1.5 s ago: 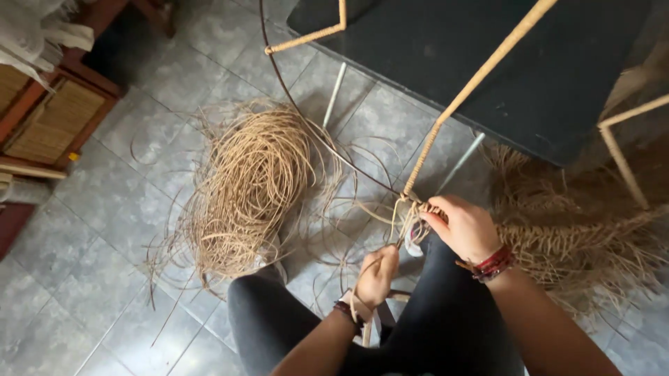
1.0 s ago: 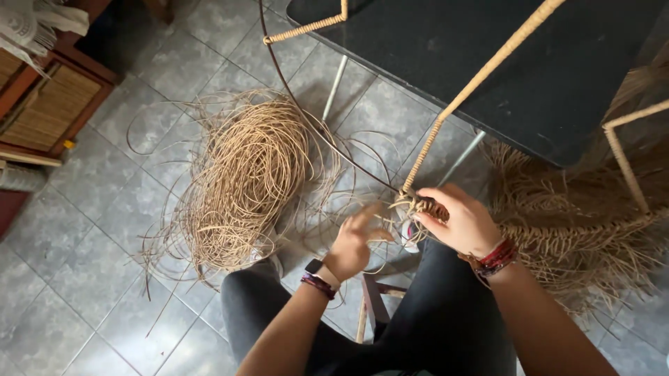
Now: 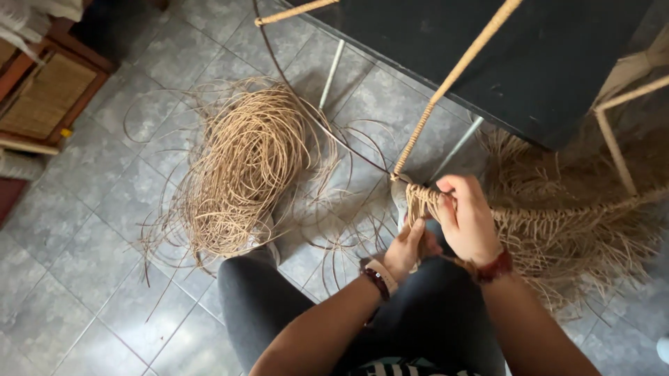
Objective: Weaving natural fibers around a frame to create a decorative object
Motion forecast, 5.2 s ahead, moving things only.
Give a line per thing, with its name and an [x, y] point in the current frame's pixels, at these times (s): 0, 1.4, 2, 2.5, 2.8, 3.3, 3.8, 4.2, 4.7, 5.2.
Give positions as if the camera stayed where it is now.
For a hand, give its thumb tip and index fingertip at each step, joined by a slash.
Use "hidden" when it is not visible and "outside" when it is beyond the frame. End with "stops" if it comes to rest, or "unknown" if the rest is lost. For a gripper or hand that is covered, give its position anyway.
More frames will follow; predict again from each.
long tan fiber strand: hidden hidden [234, 221] [219, 207] [214, 220] [317, 223] [326, 223] [322, 238] [321, 228] [313, 243]
left hand: [424, 220]/[437, 233] [211, 231]/[223, 227] [188, 207]/[194, 204] [292, 258]/[291, 249] [225, 220]/[239, 227] [266, 232]/[281, 218] [321, 281]/[335, 257] [326, 251]/[338, 266] [301, 246]/[329, 218] [274, 223]/[298, 236]
right hand: [446, 197]/[443, 184] [226, 220]/[237, 215] [258, 216]/[272, 227] [245, 204]/[246, 219] [308, 258]/[306, 264] [330, 248]/[334, 262] [333, 231]/[324, 253] [355, 243]/[333, 233] [340, 263]/[335, 263] [367, 281]/[361, 287]

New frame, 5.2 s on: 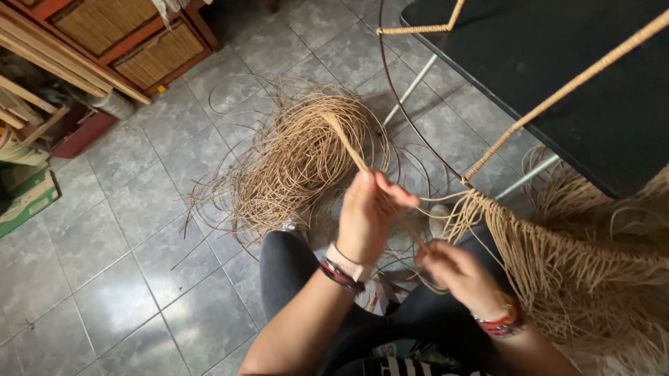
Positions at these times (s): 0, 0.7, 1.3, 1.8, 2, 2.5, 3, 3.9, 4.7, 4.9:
long tan fiber strand: [392, 207] [434, 225] [438, 234] [425, 231] [389, 239] [433, 209] [441, 178] [433, 155] [445, 128] [450, 125]
left hand: [374, 174]/[391, 189] [361, 214]/[362, 212] [404, 247]/[396, 226] [418, 233]/[408, 220] [464, 244]/[461, 231] [417, 203]/[416, 201] [454, 201]/[458, 175] [461, 178]/[471, 175] [455, 193]/[444, 195] [446, 199]/[437, 204]
right hand: [425, 260]/[416, 264] [598, 326]/[582, 312] [538, 288]/[530, 291] [493, 252]/[483, 245] [472, 248]/[463, 243] [497, 240]/[484, 236] [511, 208]/[500, 201] [493, 183]/[494, 187] [464, 194]/[470, 194] [459, 191]/[456, 192]

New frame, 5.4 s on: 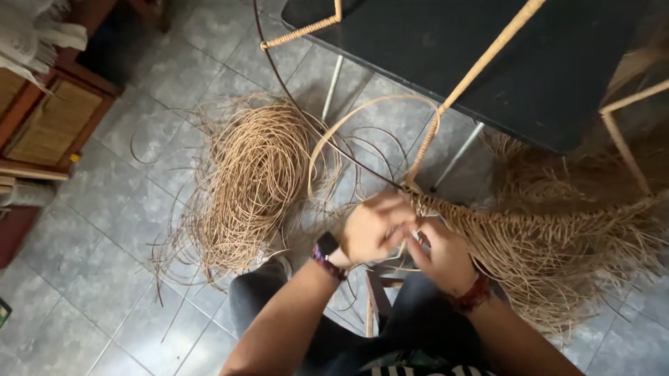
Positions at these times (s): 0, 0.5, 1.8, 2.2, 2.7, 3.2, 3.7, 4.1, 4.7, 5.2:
long tan fiber strand: [402, 98] [383, 127] [431, 144] [424, 157] [418, 172] [398, 231] [391, 236] [394, 222] [394, 233] [422, 215]
left hand: [413, 225]/[411, 222] [423, 189]/[417, 181] [414, 227]/[410, 225] [419, 224]/[413, 219] [415, 223]/[403, 226] [394, 234]/[383, 240] [392, 251]/[373, 241] [372, 231]/[364, 238] [369, 242]/[367, 233] [422, 180]/[413, 179]
right hand: [410, 232]/[412, 218] [415, 213]/[415, 209] [420, 215]/[411, 217] [419, 216]/[414, 217] [418, 214]/[411, 213] [418, 214]/[408, 211] [417, 218]/[407, 216] [412, 218]/[400, 214] [418, 219]/[406, 216] [429, 219]/[428, 219]

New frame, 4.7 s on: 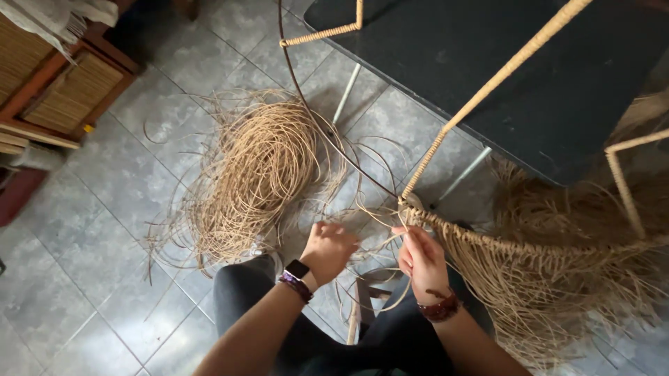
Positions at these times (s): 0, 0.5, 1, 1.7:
long tan fiber strand: [382, 244] [410, 229] [408, 230] [392, 242]
left hand: [357, 250]/[356, 240] [413, 195]/[405, 193] [423, 159]/[416, 163] [392, 247]/[400, 247]
right hand: [407, 233]/[396, 228] [416, 235]/[415, 234] [410, 244]/[400, 246] [382, 265]/[378, 264]

